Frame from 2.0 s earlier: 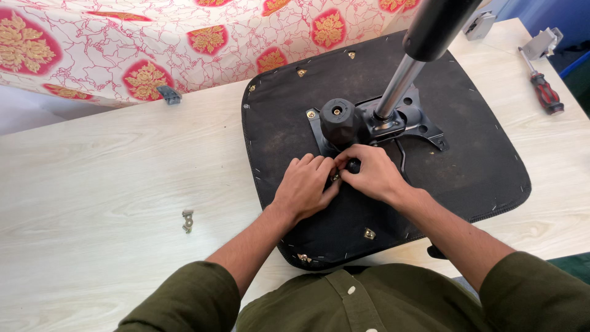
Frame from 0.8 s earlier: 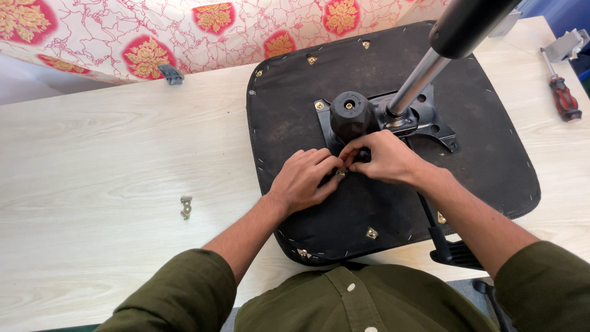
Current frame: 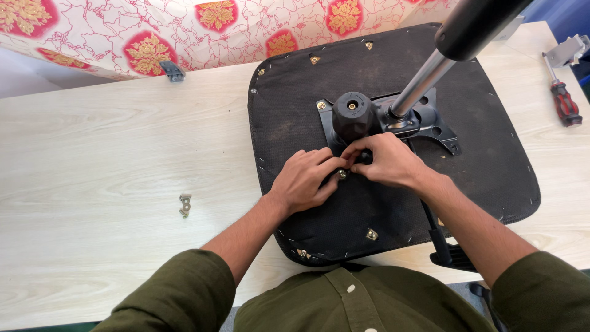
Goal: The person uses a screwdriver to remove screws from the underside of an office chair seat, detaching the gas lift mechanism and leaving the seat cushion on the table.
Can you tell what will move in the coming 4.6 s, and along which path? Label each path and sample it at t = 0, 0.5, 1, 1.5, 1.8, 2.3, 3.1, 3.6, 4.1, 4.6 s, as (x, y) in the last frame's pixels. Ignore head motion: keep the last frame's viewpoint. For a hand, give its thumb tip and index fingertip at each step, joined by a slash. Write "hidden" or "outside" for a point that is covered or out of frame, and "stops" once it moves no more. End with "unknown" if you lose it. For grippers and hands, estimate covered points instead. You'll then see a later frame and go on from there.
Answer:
left hand: (338, 177)/(343, 163) (346, 178)/(336, 168) (341, 177)/(345, 171) (352, 180)/(335, 166) (342, 179)/(340, 169) (344, 177)/(334, 171) (344, 178)/(341, 166) (347, 179)/(337, 172) (356, 178)/(334, 177) (342, 182)/(336, 172)

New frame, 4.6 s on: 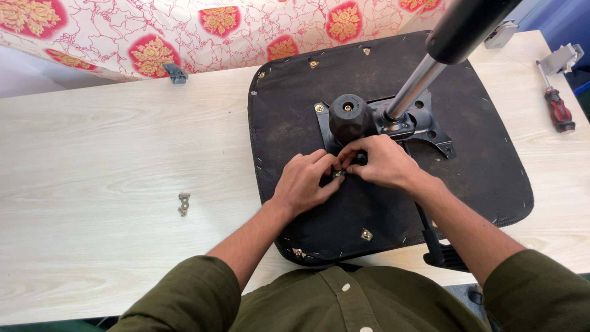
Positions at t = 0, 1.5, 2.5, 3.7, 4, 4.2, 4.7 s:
black-handled screwdriver: (360, 158) (358, 165) (360, 165) (343, 191) (345, 195) (347, 194) (334, 174)
brass screw with washer: (338, 173) hidden hidden (188, 192) stops
left hand: (340, 180)/(335, 170) (316, 160)/(314, 162) (263, 153)/(262, 157) (187, 190)/(195, 169) (186, 192)/(198, 172) (182, 186)/(192, 168) (206, 173)/(209, 163)
right hand: (350, 170)/(340, 162) (327, 179)/(331, 167) (326, 170)/(337, 164) (298, 179)/(308, 174) (302, 177)/(310, 170) (303, 179)/(312, 171) (310, 178)/(317, 175)

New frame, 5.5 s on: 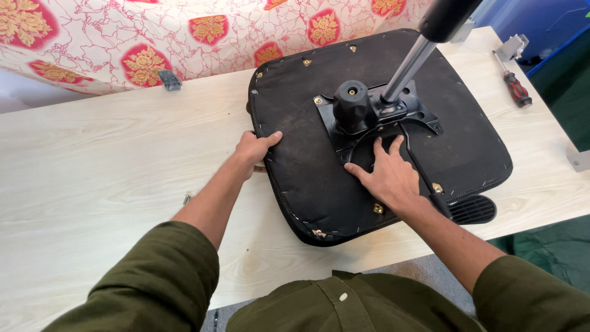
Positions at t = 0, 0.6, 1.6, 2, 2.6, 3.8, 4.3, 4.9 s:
black office chair seat with gas lift: (378, 134) (382, 137) (386, 143) (385, 141) (380, 129) (398, 130) (396, 131) (390, 134)
left hand: (280, 134)/(264, 138) (299, 162)/(271, 164) (275, 123)/(245, 111) (273, 123)/(251, 112) (297, 167)/(264, 163) (307, 136)/(287, 145) (310, 151)/(282, 158) (303, 160)/(280, 170)
right hand: (346, 167)/(380, 136) (375, 172)/(393, 134) (374, 172)/(390, 147) (375, 169)/(392, 143) (406, 157)/(409, 128) (387, 130)/(421, 96) (392, 136)/(420, 98) (389, 121)/(404, 101)

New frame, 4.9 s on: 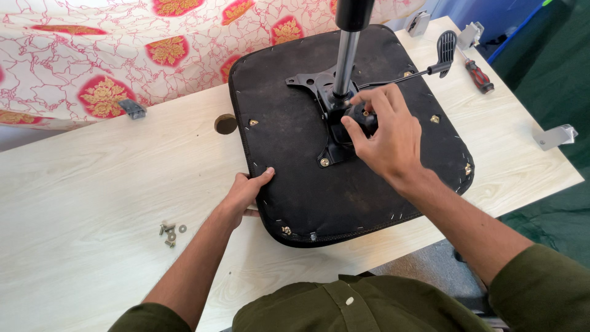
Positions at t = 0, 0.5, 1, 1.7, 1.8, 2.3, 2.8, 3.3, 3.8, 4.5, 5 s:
black-handled screwdriver: hidden (347, 105) (338, 104) (329, 106) (329, 106) (329, 105) (320, 109) (322, 108) (317, 107) (326, 115) (327, 116)
left hand: (272, 170)/(252, 181) (261, 171)/(236, 148) (318, 163)/(316, 151) (318, 165)/(315, 158) (318, 165)/(315, 159) (320, 167)/(318, 161) stops
right hand: (345, 124)/(356, 103) (332, 102)/(353, 74) (322, 96)/(346, 73) (314, 103)/(330, 78) (314, 106)/(328, 80) (315, 107)/(323, 80) (311, 117)/(309, 90) (309, 114)/(310, 90) (301, 115)/(303, 89) (324, 125)/(312, 96) (313, 128)/(310, 102)

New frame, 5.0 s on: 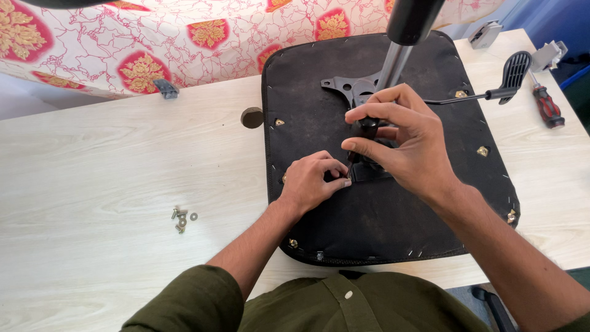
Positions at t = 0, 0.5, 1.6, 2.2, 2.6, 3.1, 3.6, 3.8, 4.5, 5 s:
black-handled screwdriver: (362, 135) (363, 134) (366, 132) (368, 133) (389, 116) (349, 132) (341, 144) stops
right hand: (345, 145)/(346, 116) (354, 143)/(354, 104) (359, 139)/(359, 103) (360, 136)/(359, 101) (376, 112)/(401, 64) (331, 139)/(335, 95) (329, 153)/(332, 119) (333, 156)/(332, 123) stops

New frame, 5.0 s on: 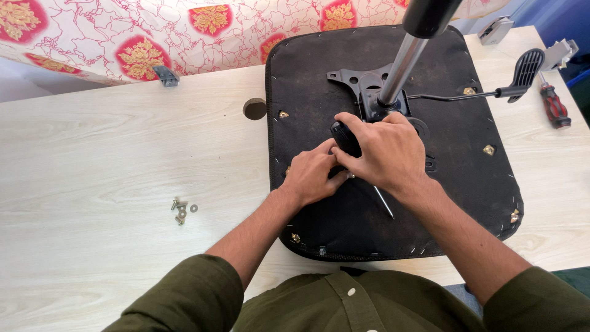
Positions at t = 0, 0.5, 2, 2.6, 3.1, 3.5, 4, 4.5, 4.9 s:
black-handled screwdriver: (348, 141) (348, 141) (348, 141) (347, 143) (348, 143) (349, 142) (349, 141) (368, 121) (361, 170)
left hand: (348, 174)/(340, 168) (349, 177)/(343, 166) (360, 178)/(342, 157) (354, 177)/(341, 167) (352, 176)/(341, 168) (354, 175)/(343, 166) (357, 177)/(341, 169) (353, 177)/(350, 172) (349, 173)/(341, 170)
right hand: (339, 152)/(342, 121) (337, 149)/(341, 119) (337, 152)/(343, 121) (339, 152)/(342, 121) (340, 151)/(342, 121) (340, 151)/(342, 119) (338, 150)/(343, 120) (355, 122)/(348, 91) (344, 174)/(347, 160)

